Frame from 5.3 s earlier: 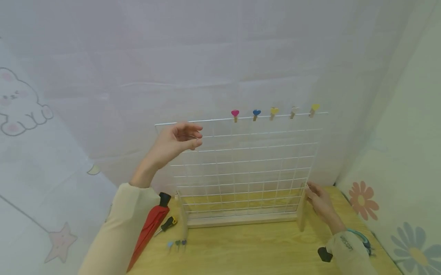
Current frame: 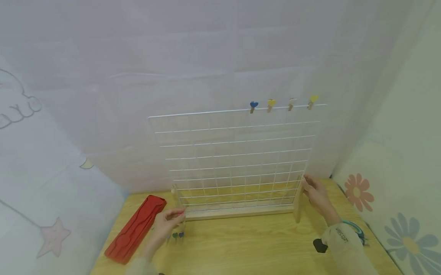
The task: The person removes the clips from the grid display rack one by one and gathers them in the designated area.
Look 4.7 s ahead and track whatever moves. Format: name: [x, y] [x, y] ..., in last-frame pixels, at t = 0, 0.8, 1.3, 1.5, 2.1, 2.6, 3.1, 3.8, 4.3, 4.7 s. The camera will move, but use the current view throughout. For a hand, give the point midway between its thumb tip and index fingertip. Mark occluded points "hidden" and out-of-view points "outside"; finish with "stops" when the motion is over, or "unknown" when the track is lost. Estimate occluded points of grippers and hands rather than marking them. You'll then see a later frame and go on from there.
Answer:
pink heart clip: [182, 215] [168, 230] [160, 239] stops
left hand: [179, 213] [158, 229] [155, 235] [154, 236] [154, 236] [154, 235] [149, 227] [168, 186] [188, 159] [208, 135]

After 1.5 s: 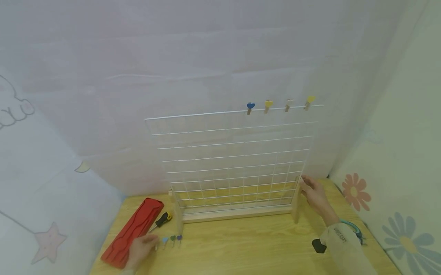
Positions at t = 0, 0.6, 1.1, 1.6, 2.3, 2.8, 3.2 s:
left hand: [152, 239] [152, 240] [152, 238] [147, 230] [166, 189] [185, 161] [205, 137]

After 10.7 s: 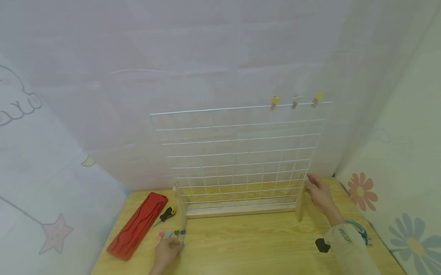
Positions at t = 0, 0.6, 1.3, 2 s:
left hand: [175, 245] [172, 238] [206, 189] [240, 133]

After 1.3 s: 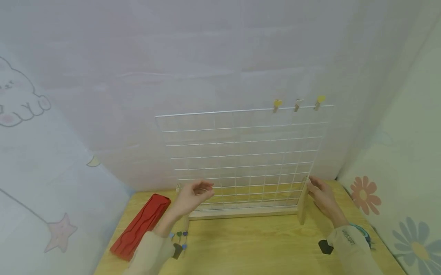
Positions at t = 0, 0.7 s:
left hand: [209, 190] [243, 135]

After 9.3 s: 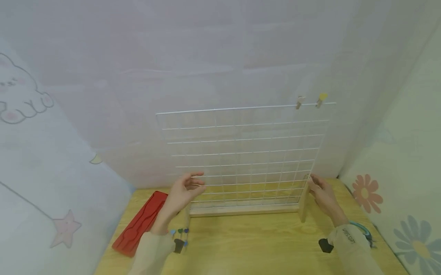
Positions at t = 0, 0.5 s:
left hand: [199, 181] [233, 146]

